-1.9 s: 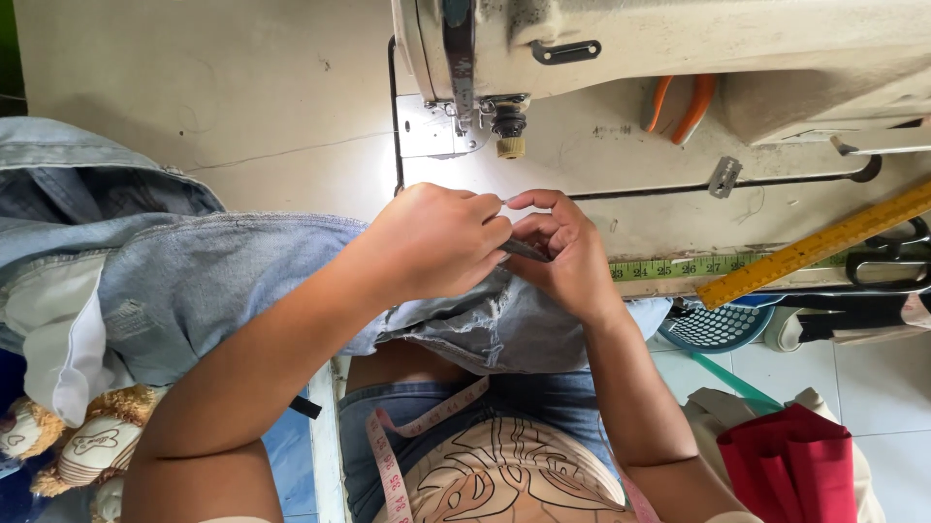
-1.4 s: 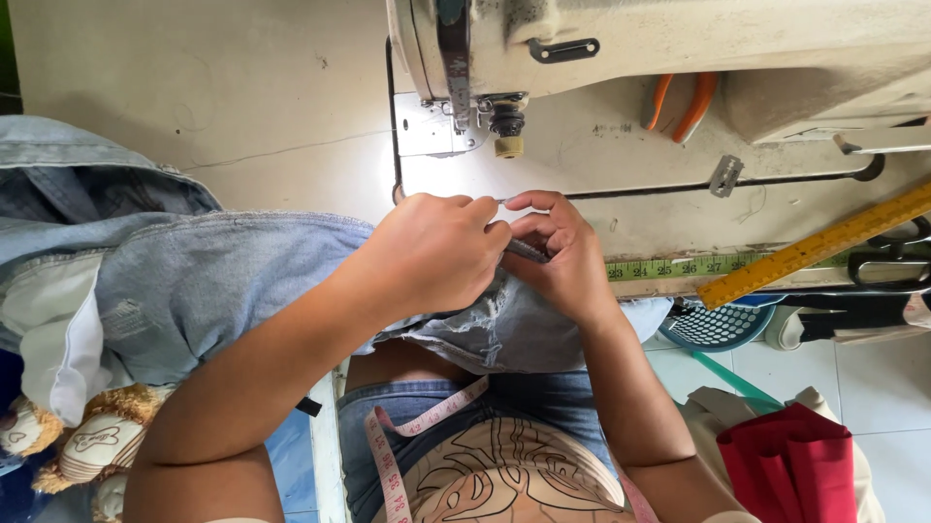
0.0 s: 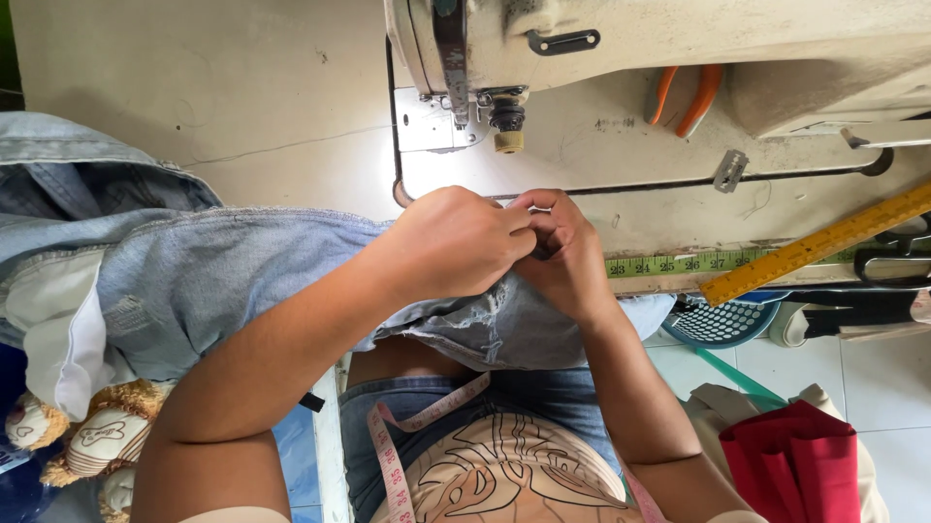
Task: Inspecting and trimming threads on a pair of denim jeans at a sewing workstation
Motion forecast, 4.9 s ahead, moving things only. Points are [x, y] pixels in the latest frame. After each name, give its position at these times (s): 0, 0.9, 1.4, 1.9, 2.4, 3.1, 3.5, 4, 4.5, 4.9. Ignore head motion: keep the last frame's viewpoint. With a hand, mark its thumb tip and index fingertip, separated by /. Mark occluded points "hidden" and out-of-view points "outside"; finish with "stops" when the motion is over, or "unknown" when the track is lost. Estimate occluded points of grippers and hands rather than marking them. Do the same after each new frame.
black thread snips: hidden [433, 220] [477, 247] [467, 242] [479, 252] hidden hidden hidden hidden hidden
left hand: [500, 240]/[498, 245] [439, 225]/[463, 195] [482, 251]/[482, 236] [476, 247]/[471, 234] [497, 253]/[491, 241] [501, 240]/[484, 245] [518, 247]/[507, 251] [522, 243]/[508, 248] [534, 241]/[514, 254] [514, 251]/[496, 257]
right hand: [504, 252]/[518, 207] [518, 263]/[525, 254] [523, 255]/[521, 241] [525, 258]/[521, 241] [526, 257]/[523, 242] [531, 260]/[527, 246] [530, 263]/[527, 250] [526, 265]/[535, 252] [533, 269]/[539, 254] [526, 269]/[543, 257]

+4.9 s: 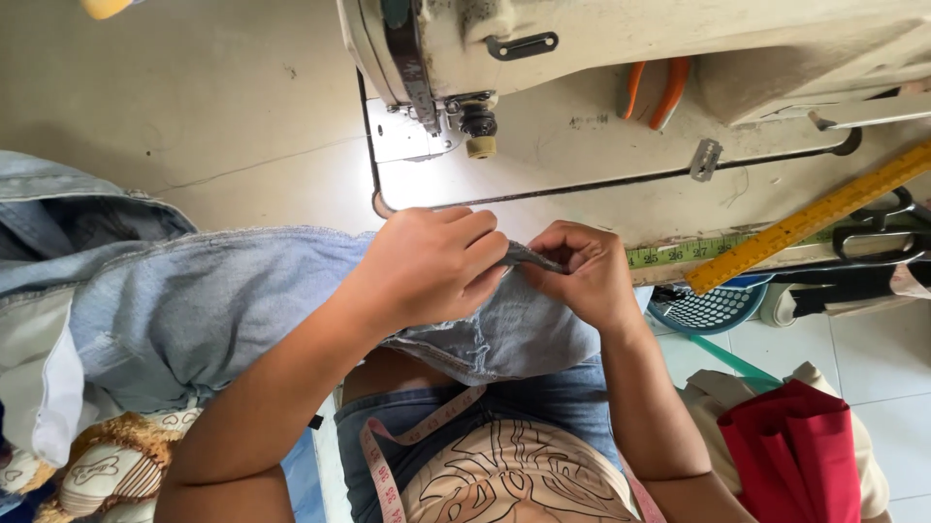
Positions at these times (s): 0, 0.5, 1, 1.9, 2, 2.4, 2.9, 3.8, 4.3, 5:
light blue denim jeans: [218, 301] [216, 300] [211, 302] [206, 297] [205, 299] [201, 298] [202, 299] [210, 300] [214, 302] [200, 310]
black thread snips: hidden hidden hidden [476, 238] [477, 238] hidden hidden hidden hidden [453, 231]
left hand: [497, 256]/[480, 263] [505, 260]/[493, 258] [523, 249]/[509, 260] [496, 255]/[498, 240] [499, 255]/[495, 239] [500, 253]/[496, 242] [509, 254]/[501, 247] [512, 245]/[499, 248] [524, 243]/[515, 256] [465, 257]/[476, 201]
right hand: [512, 272]/[528, 258] [516, 273]/[531, 259] [520, 271]/[533, 259] [530, 253]/[535, 246] [530, 253]/[536, 245] [531, 252]/[536, 244] [523, 253]/[532, 243] [523, 255]/[538, 243] [526, 257]/[544, 248] [528, 268]/[534, 262]

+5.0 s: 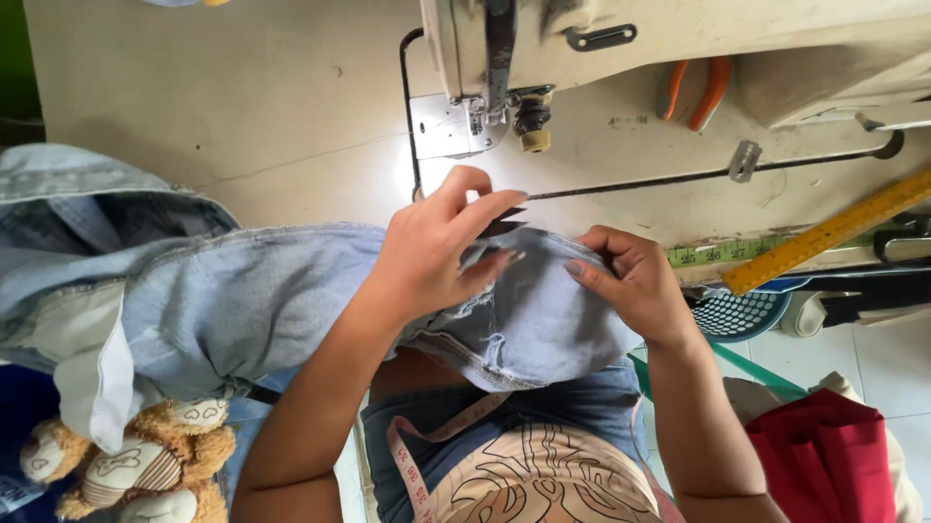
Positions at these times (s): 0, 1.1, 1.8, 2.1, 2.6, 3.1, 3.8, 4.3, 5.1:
left hand: [504, 252]/[520, 196] [542, 266]/[542, 247] [558, 264]/[555, 255] [563, 251]/[554, 255] [567, 255]/[557, 256] [573, 252]/[564, 256] [569, 250]/[547, 255] [569, 254]/[555, 260] [575, 250]/[556, 252]

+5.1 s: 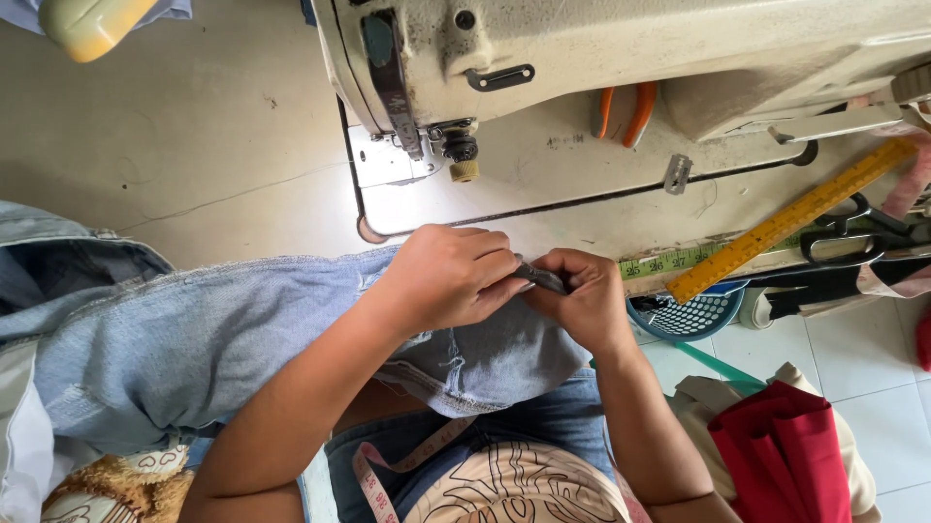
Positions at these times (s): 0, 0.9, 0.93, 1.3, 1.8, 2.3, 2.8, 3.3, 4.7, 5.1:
light blue denim jeans: [196, 341] [194, 343] [195, 342] [197, 343] [199, 345] [200, 344] [197, 342] [191, 346] [181, 370] [170, 370]
black thread snips: hidden hidden hidden hidden hidden hidden hidden [438, 252] [340, 201] [340, 201]
left hand: [520, 276]/[502, 279] [517, 272]/[501, 279] [517, 273]/[501, 280] [528, 270]/[510, 280] [517, 268]/[499, 280] [512, 271]/[509, 285] [540, 276]/[524, 276] [463, 267]/[453, 230] [436, 380]/[437, 366] [408, 394]/[395, 408]
right hand: [520, 291]/[527, 280] [523, 285]/[530, 276] [523, 285]/[529, 275] [523, 284]/[529, 274] [527, 288]/[530, 278] [522, 284]/[530, 278] [526, 286]/[535, 282] [519, 290]/[530, 283] [444, 379]/[455, 388] [434, 369]/[464, 384]

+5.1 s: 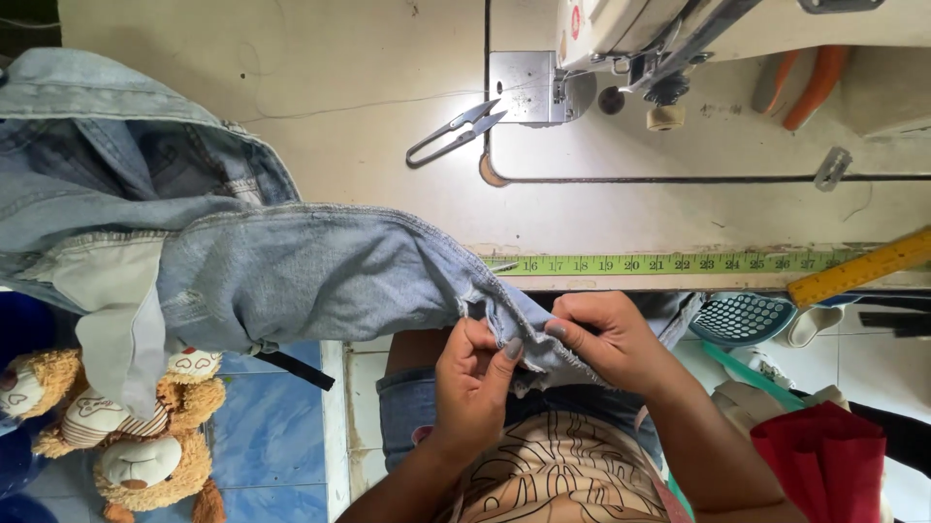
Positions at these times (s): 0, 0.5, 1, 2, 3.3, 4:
light blue denim jeans: [284, 273] [290, 269] [398, 223] [285, 260] [272, 268] [285, 259]
black thread snips: [455, 134] [455, 134] [455, 134] [477, 118] [397, 285] [447, 264]
left hand: [515, 343]/[499, 355] [551, 288]/[541, 294] [554, 252]/[535, 233] [472, 136]/[471, 108] [406, 260]/[400, 251] [490, 243]/[487, 230]
right hand: [548, 323]/[570, 344] [574, 286]/[579, 278] [589, 239]/[591, 239] [585, 257]/[593, 263] [610, 259]/[605, 261] [585, 303]/[595, 291]

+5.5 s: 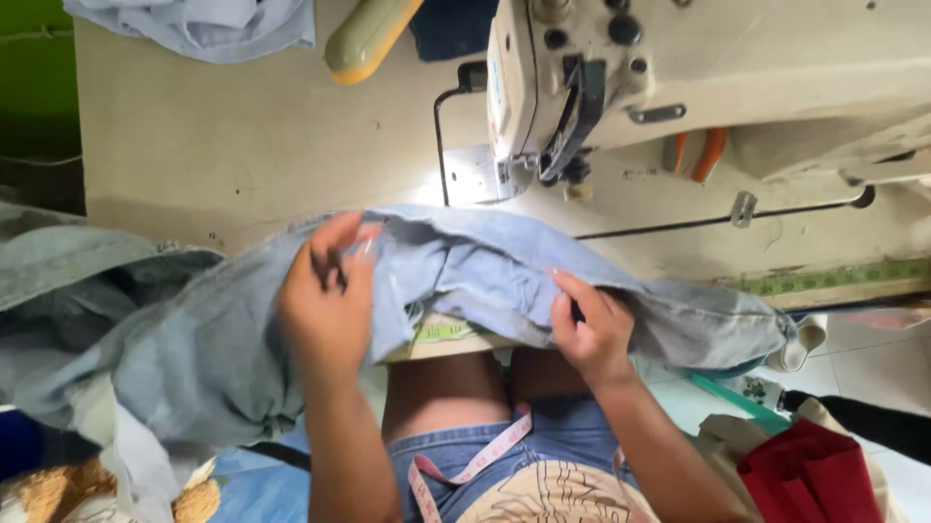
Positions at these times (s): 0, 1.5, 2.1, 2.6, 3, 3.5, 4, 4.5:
light blue denim jeans: [240, 341] [240, 196] [279, 191] [280, 196] [265, 184] [267, 218] stops
black thread snips: [330, 267] outside [457, 287] [465, 274] [361, 301] [340, 370] [496, 310] [505, 300]
left hand: [364, 257]/[354, 223] [71, 280]/[40, 279] [497, 277]/[490, 273] [499, 255]/[502, 249] [366, 274]/[353, 245] [359, 343]/[357, 313] [516, 302]/[517, 261] [519, 302]/[503, 266]
right hand: [561, 288]/[552, 272] [585, 294]/[570, 286] [589, 308]/[583, 298] [555, 318]/[546, 314] [532, 317]/[519, 300] [466, 233]/[428, 241] [586, 318]/[574, 303] [608, 263]/[568, 275]

